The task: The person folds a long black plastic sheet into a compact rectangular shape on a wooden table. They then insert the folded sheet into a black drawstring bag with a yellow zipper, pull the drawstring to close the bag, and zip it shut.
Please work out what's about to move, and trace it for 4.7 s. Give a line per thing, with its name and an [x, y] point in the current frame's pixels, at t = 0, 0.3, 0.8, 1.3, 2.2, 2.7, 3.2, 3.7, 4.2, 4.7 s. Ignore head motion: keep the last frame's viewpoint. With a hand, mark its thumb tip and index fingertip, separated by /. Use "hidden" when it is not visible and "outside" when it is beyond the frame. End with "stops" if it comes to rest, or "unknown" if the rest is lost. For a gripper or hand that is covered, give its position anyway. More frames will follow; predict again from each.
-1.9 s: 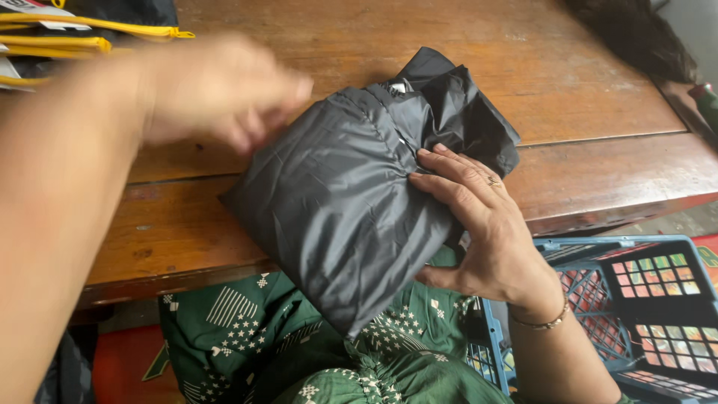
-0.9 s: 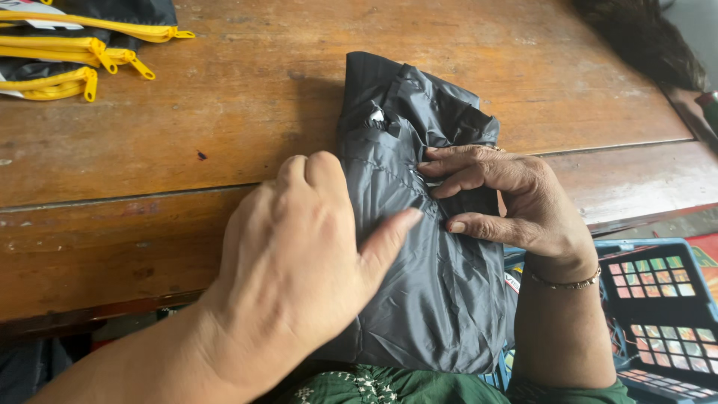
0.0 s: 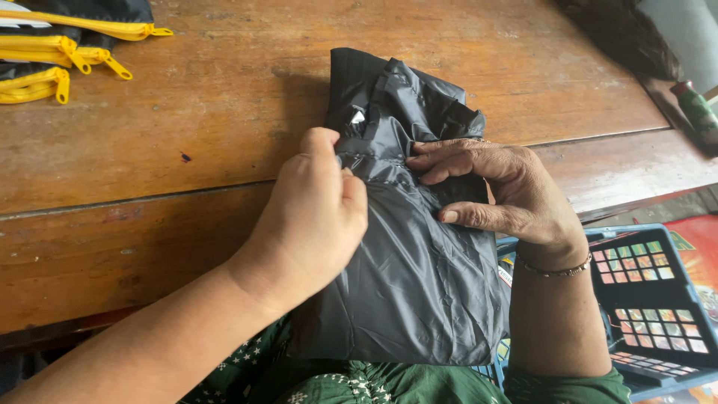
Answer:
black plastic sheet: [398, 213] [401, 214] [405, 217] [409, 215] [412, 217] [432, 247] [449, 268] [445, 177] [435, 160] [434, 154]
left hand: [342, 176]/[336, 151] [355, 143]/[339, 148] [356, 168]/[395, 176] [341, 174]/[400, 166] [346, 177]/[388, 172] [372, 193]/[375, 219] [410, 244]/[390, 240] [387, 188]/[374, 236] [474, 271]/[341, 170] [401, 165]/[330, 125]
right hand: [444, 225]/[427, 191] [442, 227]/[426, 190] [456, 205]/[442, 174] [476, 367]/[537, 262] [473, 306]/[457, 261] [497, 287]/[471, 266] [509, 291]/[473, 268] [515, 175]/[503, 173] [492, 144]/[470, 137] [515, 120]/[496, 111]

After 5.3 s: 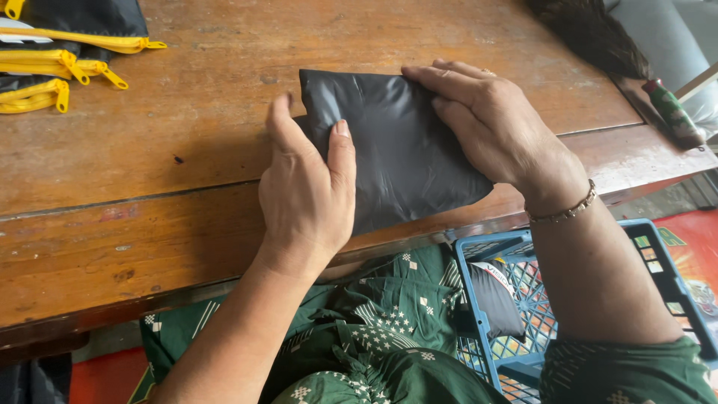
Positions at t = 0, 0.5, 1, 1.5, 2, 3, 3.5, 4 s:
black plastic sheet: [393, 148] [395, 151] [398, 153] [350, 153] [337, 169] [354, 178] [344, 171] [325, 168]
left hand: [340, 132]/[302, 112] [344, 130]/[292, 118] [368, 140]/[287, 106] [340, 232]/[225, 17] [332, 241]/[328, 203] [451, 282]/[376, 206] [438, 250]/[357, 125] [415, 241]/[339, 124]
right hand: [444, 103]/[407, 76] [405, 115]/[389, 109] [423, 134]/[400, 131] [380, 192]/[403, 87] [380, 251]/[404, 200] [423, 269]/[416, 242] [418, 208]/[405, 97] [356, 210]/[358, 119]

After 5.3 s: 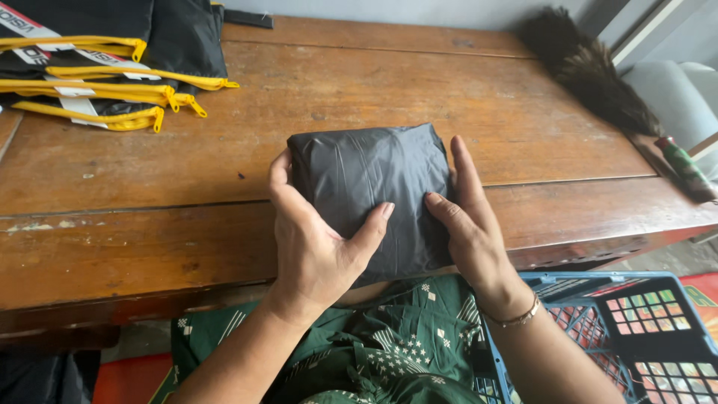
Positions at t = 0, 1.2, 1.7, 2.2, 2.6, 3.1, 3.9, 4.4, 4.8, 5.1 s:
black plastic sheet: [372, 200] [384, 213] [385, 209] [374, 197] [384, 190] [368, 162] [381, 189] [385, 188] [383, 188] [389, 188]
black pouch with yellow zipper: [76, 20] [76, 20] [76, 20] [76, 20] [76, 20] [76, 20] outside [162, 9] [241, 18] [325, 28]
left hand: [387, 213]/[288, 158] [368, 293]/[296, 207] [328, 280]/[304, 216] [333, 252]/[286, 180] [348, 216]/[290, 163] [323, 133]/[281, 142] [73, 67]/[92, 34] unknown
right hand: [433, 204]/[455, 148] [508, 183]/[460, 171] [500, 190]/[442, 159] [484, 162]/[434, 163] [446, 192]/[451, 138] [359, 88]/[382, 110] [361, 113]/[372, 141] [367, 115]/[372, 142] [364, 115]/[372, 143] [366, 117]/[358, 121]

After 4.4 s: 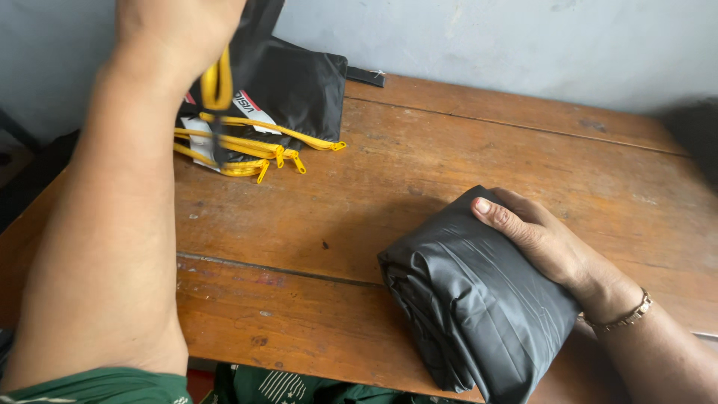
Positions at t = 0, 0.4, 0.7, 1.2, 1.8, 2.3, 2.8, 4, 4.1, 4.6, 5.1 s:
black plastic sheet: [480, 294] [479, 295] [490, 305] [590, 220] [553, 216] [527, 212] [522, 213] [503, 193] [499, 192] [512, 194] [519, 177]
black pouch with yellow zipper: [305, 92] [376, 119] [453, 149] [422, 145] [410, 133] [411, 125] [411, 139] [422, 131] [422, 128] [430, 111] [474, 98]
right hand: [478, 208]/[474, 234] [476, 210]/[475, 235] [481, 220]/[465, 210] [650, 142]/[630, 164] [587, 146]/[583, 177] [552, 153]/[578, 198] [544, 171]/[565, 148] [491, 257]/[491, 170] [489, 258]/[487, 171] [480, 251]/[509, 176] [510, 228]/[521, 143]

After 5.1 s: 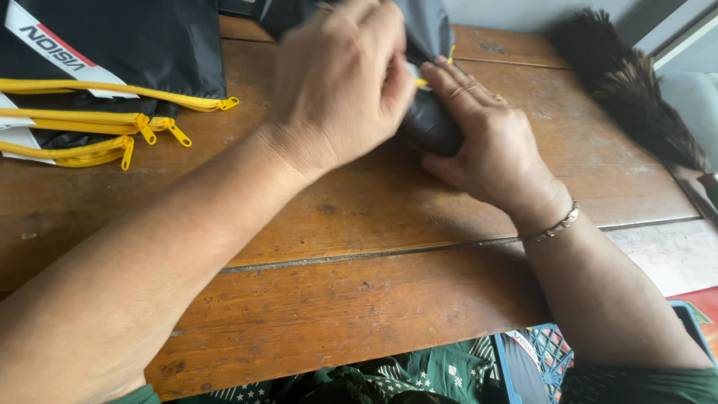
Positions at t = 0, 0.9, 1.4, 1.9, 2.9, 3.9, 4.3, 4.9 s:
black plastic sheet: [432, 112] [479, 100] [471, 105] [458, 106] [460, 111] [452, 112] [460, 96] [444, 111]
black pouch with yellow zipper: [370, 20] [452, 2] [435, 4] [419, 4] [449, 6] [453, 8] outside outside
left hand: [392, 68]/[380, 58] [408, 76]/[400, 49] [394, 55]/[378, 47] [386, 83]/[381, 73] [423, 70]/[403, 25] [435, 51]/[410, 2] outside/[390, 6] [370, 55]/[390, 38]
right hand: [431, 169]/[429, 73] [477, 121]/[498, 84] [469, 130]/[489, 89] [454, 134]/[508, 39] [450, 132]/[506, 44] [436, 142]/[482, 52] [467, 119]/[529, 38] [487, 114]/[497, 87]

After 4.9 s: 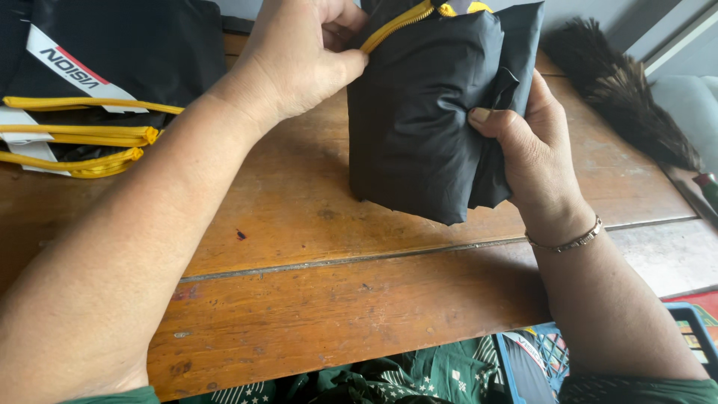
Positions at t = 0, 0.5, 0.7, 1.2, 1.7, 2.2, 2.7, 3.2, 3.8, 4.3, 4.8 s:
black plastic sheet: [438, 118] [446, 121] [446, 127] [456, 125] [451, 124] [447, 119] [444, 117] [531, 94] [468, 122] [453, 138] [463, 159]
black pouch with yellow zipper: [404, 11] [417, 10] [406, 13] [413, 16] [407, 15] [411, 14] [382, 5] [357, 30] [334, 15] [342, 19] [378, 19]
left hand: [366, 67]/[385, 51] [354, 65]/[367, 29] [356, 59]/[356, 11] [384, 61]/[381, 3] [380, 81]/[357, 13] [361, 97]/[389, 35] [385, 35]/[376, 9] [283, 11]/[330, 1] [309, 53]/[347, 49] [373, 117]/[421, 89] [417, 89]/[435, 87]
right hand: [478, 120]/[487, 94] [469, 129]/[492, 81] [457, 139]/[511, 55] [462, 141]/[537, 52] [415, 175]/[505, 75] [440, 167]/[501, 46] [444, 156]/[476, 55] [547, 126]/[605, 51] [474, 170]/[546, 57] [452, 172]/[487, 70] [437, 173]/[466, 87]

